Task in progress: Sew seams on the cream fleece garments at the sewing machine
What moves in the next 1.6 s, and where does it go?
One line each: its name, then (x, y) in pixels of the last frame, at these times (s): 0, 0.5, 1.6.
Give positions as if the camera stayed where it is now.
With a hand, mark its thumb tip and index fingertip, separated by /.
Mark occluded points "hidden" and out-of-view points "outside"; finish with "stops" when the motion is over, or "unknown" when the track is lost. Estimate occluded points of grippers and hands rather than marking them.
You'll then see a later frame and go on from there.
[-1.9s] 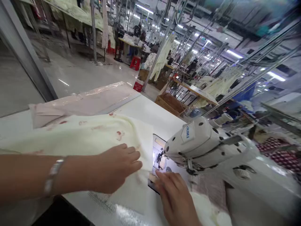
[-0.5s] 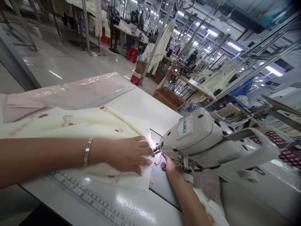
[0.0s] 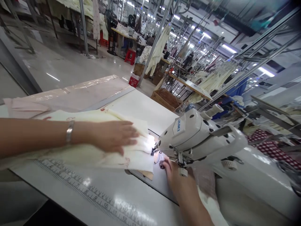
cream fleece garment with pink print: (96, 119) (104, 205) (107, 204)
left hand: (127, 161)/(136, 153) (145, 175)/(148, 167) (145, 179)/(150, 166)
right hand: (165, 163)/(162, 163) (151, 188)/(152, 167) (152, 187)/(153, 167)

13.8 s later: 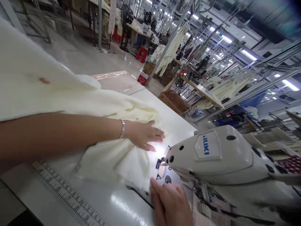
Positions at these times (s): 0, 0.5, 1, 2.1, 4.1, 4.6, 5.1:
cream fleece garment with pink print: (101, 110) (98, 123) (83, 121) (75, 221) (86, 135) (93, 141) (96, 130)
left hand: (154, 150)/(160, 146) (140, 171)/(147, 147) (146, 164)/(141, 165) (128, 149)/(126, 187) (147, 167)/(147, 169) (154, 206)/(158, 177) (153, 179)/(151, 177)
right hand: (154, 191)/(151, 180) (153, 210)/(150, 194) outside/(159, 209) unknown

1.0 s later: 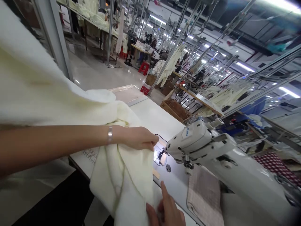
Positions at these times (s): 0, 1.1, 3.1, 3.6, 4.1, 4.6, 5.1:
cream fleece garment with pink print: (111, 119) (119, 160) (110, 130) (115, 133) (117, 126) (117, 135) (117, 119)
left hand: (152, 148)/(148, 148) (144, 128)/(142, 152) (152, 155)/(152, 157) (158, 179)/(161, 162) (157, 162)/(155, 162) (149, 196)/(154, 185) (157, 156)/(158, 152)

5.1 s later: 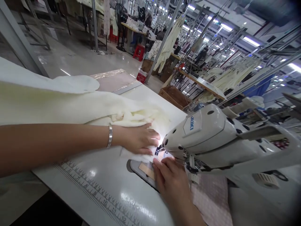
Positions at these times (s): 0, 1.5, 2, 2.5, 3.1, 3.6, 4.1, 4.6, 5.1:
cream fleece garment with pink print: (96, 113) (54, 141) (30, 153) (83, 135) (78, 138) (82, 135) (86, 137) (86, 132) (90, 130)
left hand: (152, 155)/(154, 150) outside outside (146, 158)/(146, 156) (133, 194)/(133, 186) (139, 176)/(145, 174) (140, 192)/(145, 176) (141, 195)/(155, 163) (148, 185)/(158, 161)

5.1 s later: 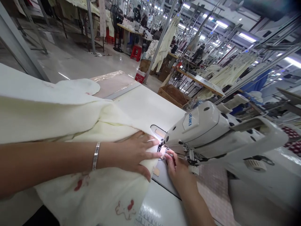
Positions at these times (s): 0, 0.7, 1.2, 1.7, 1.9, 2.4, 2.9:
cream fleece garment with pink print: (94, 131) (101, 126) (96, 118) (89, 123) (91, 124) (90, 119) (95, 116)
left hand: (152, 179)/(160, 157) (154, 160)/(153, 158) (159, 138)/(163, 130) (143, 167)/(139, 167) (143, 165)/(145, 165) (147, 157)/(156, 149) (153, 154)/(159, 147)
right hand: (167, 154)/(166, 153) (176, 161)/(173, 159) (162, 177)/(157, 171) (153, 172)/(151, 167) (152, 169)/(149, 169) (155, 162)/(154, 166) (159, 160)/(156, 157)

